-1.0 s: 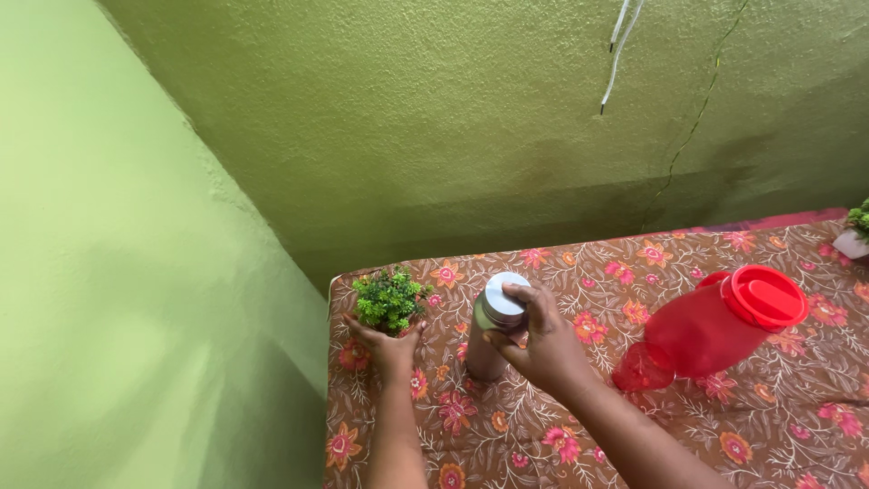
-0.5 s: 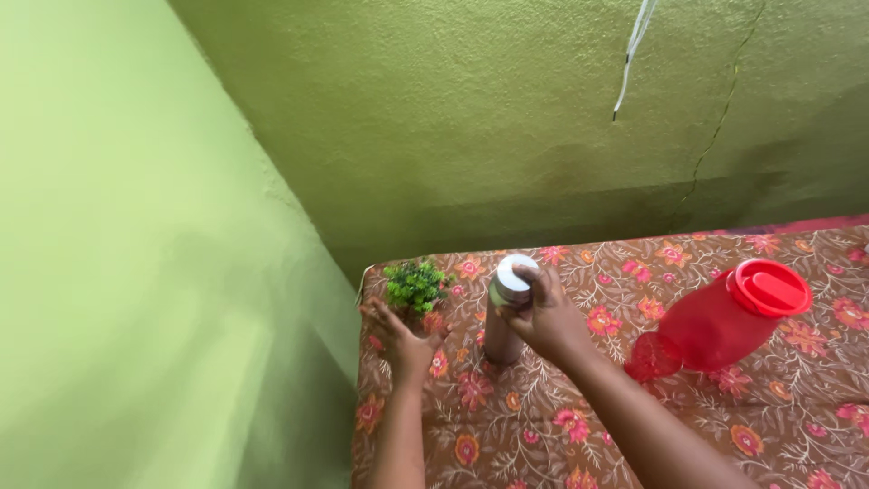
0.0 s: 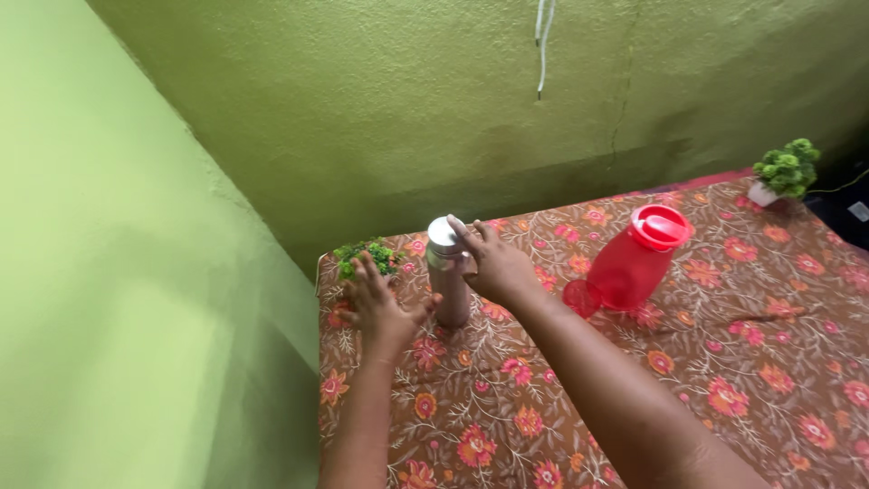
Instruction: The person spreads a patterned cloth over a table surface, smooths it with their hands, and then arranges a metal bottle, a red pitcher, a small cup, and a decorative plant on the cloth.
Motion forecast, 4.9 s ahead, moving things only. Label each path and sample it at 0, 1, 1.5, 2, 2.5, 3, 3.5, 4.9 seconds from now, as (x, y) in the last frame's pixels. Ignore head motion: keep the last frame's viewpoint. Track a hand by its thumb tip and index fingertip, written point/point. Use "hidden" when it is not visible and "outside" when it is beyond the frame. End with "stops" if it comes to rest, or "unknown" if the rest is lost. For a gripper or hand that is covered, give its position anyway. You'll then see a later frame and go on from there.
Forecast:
steel bottle: (448, 274) (445, 268) (445, 268) (445, 268) (445, 268) (445, 268) (452, 265) (491, 204)
red plastic pitcher: (634, 262) (633, 254) (681, 219) (703, 185) (709, 180) stops
small red cup: (580, 297) (580, 297) (576, 295) (568, 294) (586, 256) (589, 218) (591, 213) (595, 209)
left hand: (442, 298)/(360, 251) (615, 367)/(574, 312) (614, 337)/(580, 293) (586, 320)/(577, 302) (599, 276)/(595, 262) (534, 241)/(507, 202) (458, 236)/(431, 213) (500, 188)/(481, 153)
right hand: (466, 271)/(456, 216) (635, 253)/(643, 215) (691, 205)/(697, 189) (709, 171)/(715, 141) (603, 278)/(597, 264) (595, 225)/(593, 225) (593, 230)/(598, 202) (565, 327)/(562, 293)

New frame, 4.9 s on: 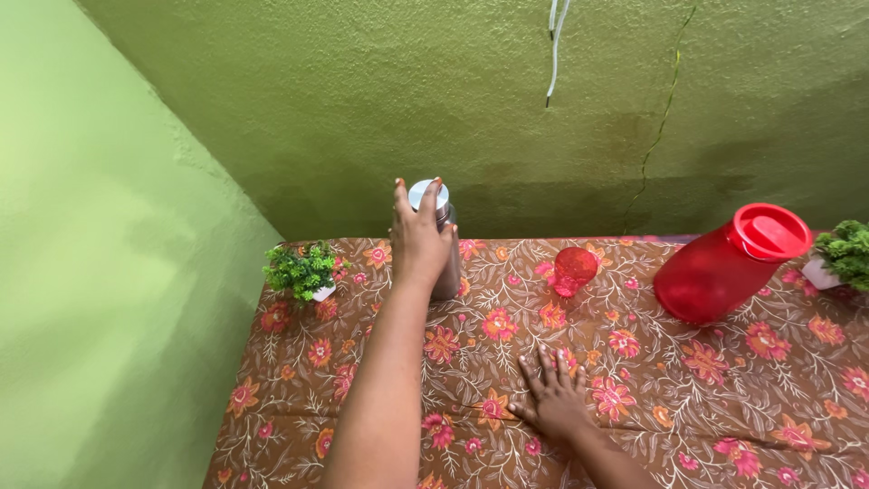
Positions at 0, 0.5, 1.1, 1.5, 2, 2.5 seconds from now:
left hand: (453, 227)/(435, 180) (481, 335)/(465, 280) outside/(479, 474) outside outside outside
right hand: (509, 403)/(521, 357) (514, 406)/(525, 365) outside/(747, 463) outside outside outside

